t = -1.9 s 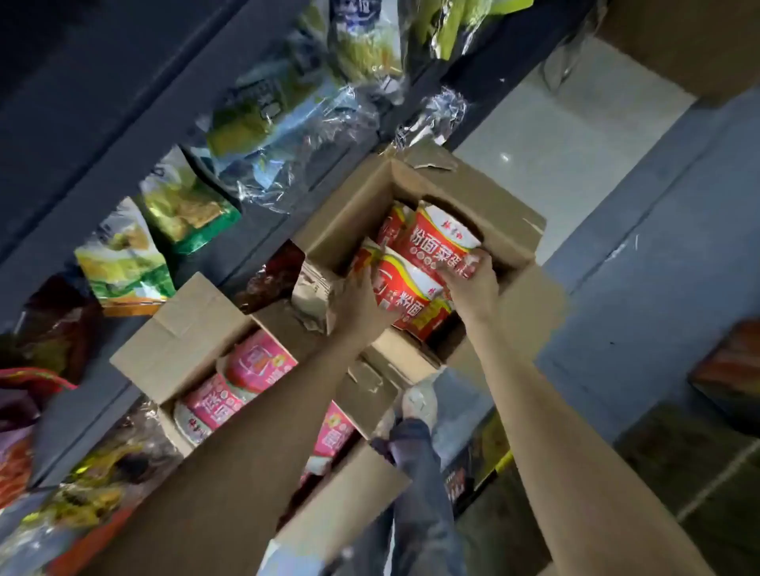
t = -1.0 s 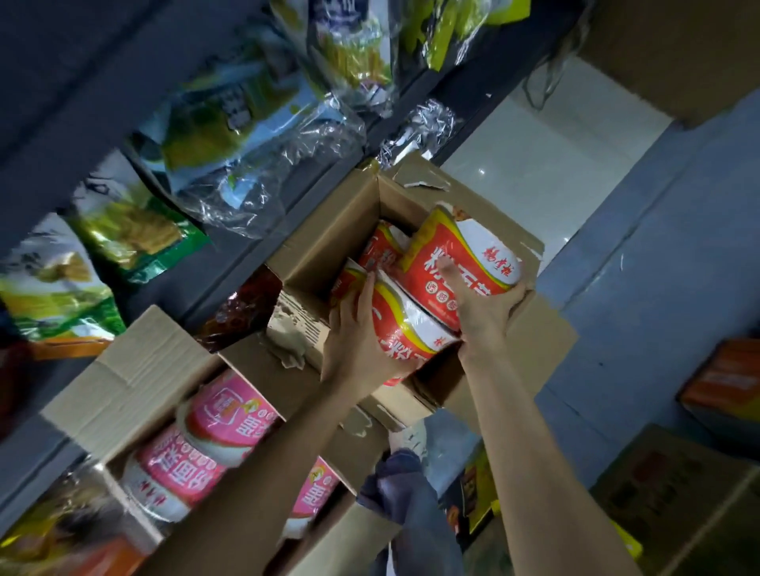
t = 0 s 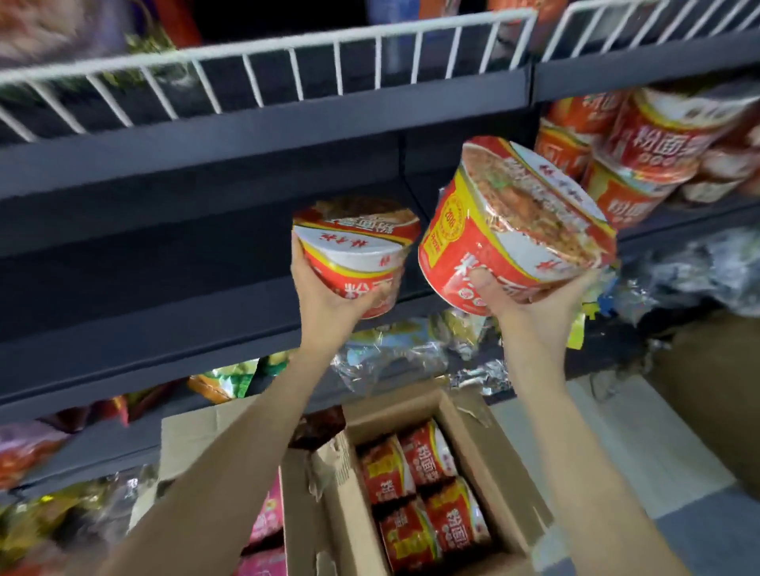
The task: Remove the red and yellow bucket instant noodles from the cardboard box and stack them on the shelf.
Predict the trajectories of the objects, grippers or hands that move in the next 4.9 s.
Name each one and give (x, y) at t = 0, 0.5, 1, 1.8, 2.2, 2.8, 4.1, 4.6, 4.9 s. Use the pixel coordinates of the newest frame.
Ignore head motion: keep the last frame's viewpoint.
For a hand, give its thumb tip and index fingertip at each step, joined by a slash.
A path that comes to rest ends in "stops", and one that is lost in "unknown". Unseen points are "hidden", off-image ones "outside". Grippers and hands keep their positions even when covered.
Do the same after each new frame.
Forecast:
red and yellow noodle bucket: (355, 253) (385, 225) (384, 204) (376, 203) (370, 218) stops
red and yellow noodle bucket: (511, 228) (438, 203) (396, 178) (362, 172) stops
red and yellow noodle bucket: (385, 470) (385, 470) (385, 470) (385, 470) (385, 470) (396, 470) (405, 460) (348, 497) (352, 500)
red and yellow noodle bucket: (427, 451) (427, 451) (427, 451) (427, 451) (427, 451) (427, 456) (476, 458) (379, 448) (378, 451)
left hand: (393, 288)/(316, 229) (399, 256)/(335, 182) (400, 211)/(344, 176) (362, 202)/(349, 179) (385, 447)/(385, 435) (412, 479)/(403, 448) (419, 514)/(388, 443) (375, 542)/(324, 477) (372, 540)/(323, 464)
right hand: (467, 271)/(587, 235) (418, 191)/(515, 138) (396, 183)/(447, 131) (398, 199)/(416, 158) (431, 415)/(428, 398) (445, 480)/(440, 451) (484, 512)/(478, 450) (379, 509)/(331, 503) (377, 501)/(324, 506)

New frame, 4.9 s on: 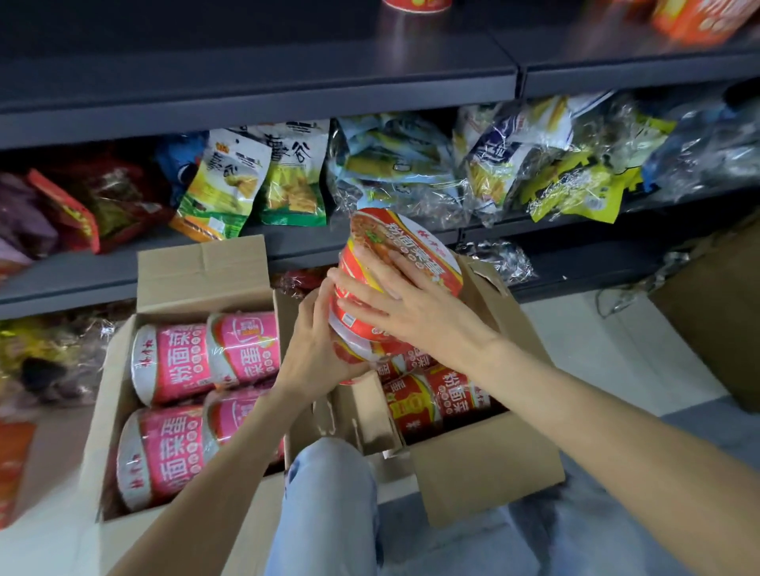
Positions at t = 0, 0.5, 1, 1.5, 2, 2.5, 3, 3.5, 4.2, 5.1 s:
red and yellow noodle bucket: (359, 333) (347, 331) (337, 340) (383, 280) outside (450, 17) (455, 5) (463, 16) stops
red and yellow noodle bucket: (394, 273) (387, 280) (374, 282) (443, 186) outside outside outside hidden hidden hidden
red and yellow noodle bucket: (411, 405) (411, 405) (411, 405) (411, 405) (411, 405) (411, 405) (411, 405) (411, 405) (412, 407) (410, 308)
red and yellow noodle bucket: (461, 393) (461, 393) (461, 393) (461, 393) (461, 393) (461, 393) (461, 393) (461, 393) (446, 393) (513, 305)
left hand: (384, 360)/(330, 278) (376, 368)/(324, 289) (364, 373)/(304, 292) (411, 306)/(351, 195) outside (468, 17)/outside outside (443, 304)/(443, 286) (430, 418)/(415, 362) (424, 346)/(372, 259)
right hand: (397, 302)/(335, 293) (372, 314)/(365, 262) (364, 327)/(378, 284) (452, 215)/(495, 175) outside outside outside (481, 310)/(470, 292) (442, 381)/(430, 357) (498, 353)/(533, 263)

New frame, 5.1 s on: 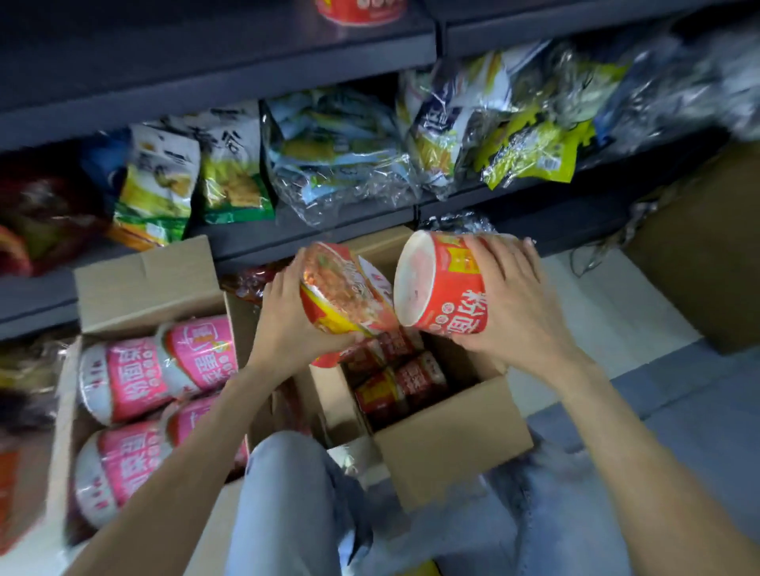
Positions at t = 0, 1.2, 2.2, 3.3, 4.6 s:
red and yellow noodle bucket: (346, 299) outside outside outside hidden
red and yellow noodle bucket: (451, 284) (377, 116) hidden outside hidden
left hand: (363, 337)/(304, 251) outside outside outside (319, 287)/(299, 261)
right hand: (443, 335)/(468, 237) (388, 162)/(422, 140) outside outside (371, 342)/(364, 311)

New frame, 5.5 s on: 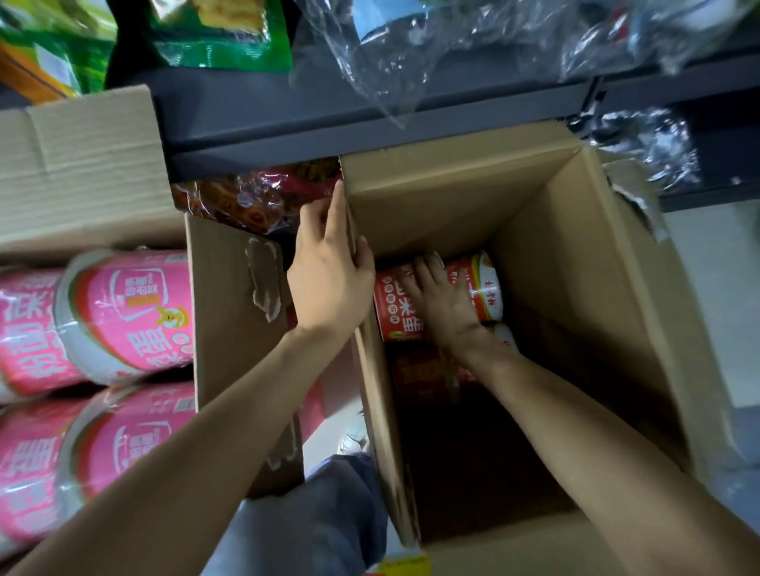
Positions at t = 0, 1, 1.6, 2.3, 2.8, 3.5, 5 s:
red and yellow noodle bucket: (473, 289) (473, 289) (473, 289) (473, 289) (463, 281) (506, 278) hidden

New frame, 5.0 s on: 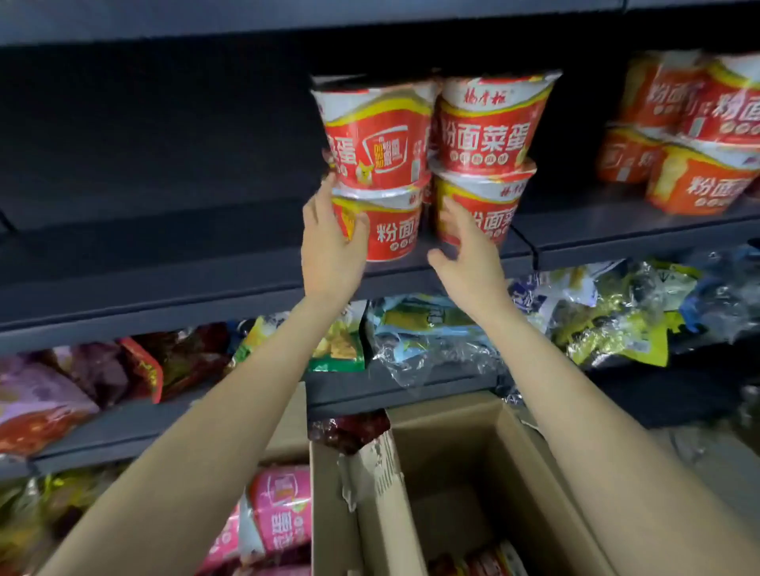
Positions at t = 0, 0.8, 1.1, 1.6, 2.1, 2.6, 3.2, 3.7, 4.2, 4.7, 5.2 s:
red and yellow noodle bucket: (446, 568) (446, 568) (446, 568) outside (438, 561) (477, 483) (351, 416) (252, 233) (249, 200) stops
red and yellow noodle bucket: (494, 562) (494, 562) (494, 562) (494, 562) (494, 562) (494, 562) (494, 562) (494, 562) (494, 562) (494, 562) outside
open cardboard box with torn flap: (475, 493) (475, 493) (475, 493) (475, 493) (475, 493) (475, 493) (475, 493) (475, 493) (475, 493) (475, 493) (542, 546)
left hand: (359, 209)/(330, 173) (408, 490)/(387, 446) (407, 493)/(389, 449) (408, 493)/(391, 449) (408, 493)/(392, 449) (436, 462)/(420, 447) (399, 448)/(313, 368) (280, 264)/(209, 224) (262, 228)/(264, 210) (427, 475)/(381, 446) (430, 493)/(423, 484)
right hand: (428, 247)/(443, 194) (455, 551)/(453, 535) (461, 567)/(468, 556) outside/(438, 543) outside/(424, 530) (510, 510)/(464, 454) (439, 461)/(419, 363) (267, 271)/(292, 215) (309, 282)/(292, 246) (481, 488)/(475, 472) outside/(524, 531)

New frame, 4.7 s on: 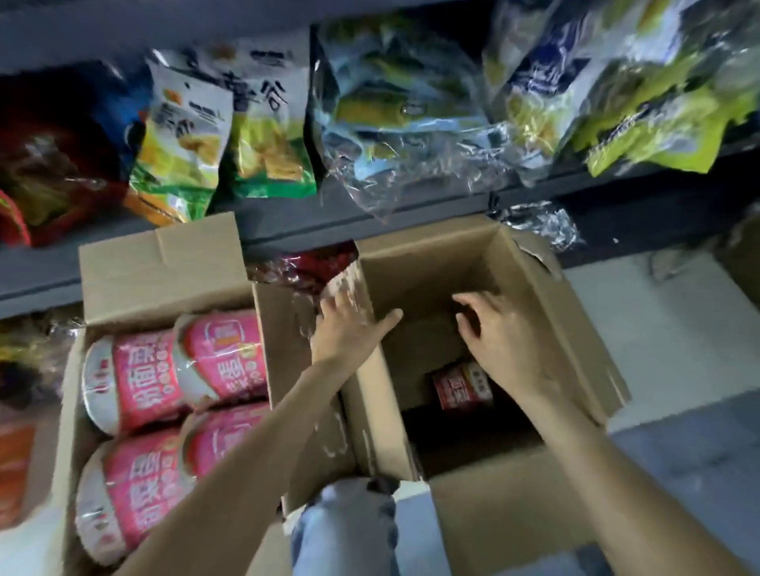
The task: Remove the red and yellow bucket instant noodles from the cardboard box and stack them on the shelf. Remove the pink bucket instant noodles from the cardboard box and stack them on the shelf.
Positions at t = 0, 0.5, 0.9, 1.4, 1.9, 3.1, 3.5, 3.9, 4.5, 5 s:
red and yellow noodle bucket: (462, 386) (480, 391) (479, 400) (474, 386) (483, 351) hidden hidden outside hidden hidden
open cardboard box with torn flap: (475, 368) (518, 373) (584, 454) (563, 444) (513, 404) (468, 362) stops
left hand: (398, 310)/(343, 281) (401, 328)/(393, 319) (446, 346)/(432, 345) (428, 351)/(409, 336) (411, 345)/(402, 332) unknown
right hand: (461, 319)/(455, 303) (497, 391)/(498, 353) (502, 454)/(477, 391) (481, 428)/(455, 354) (496, 357)/(551, 338) unknown

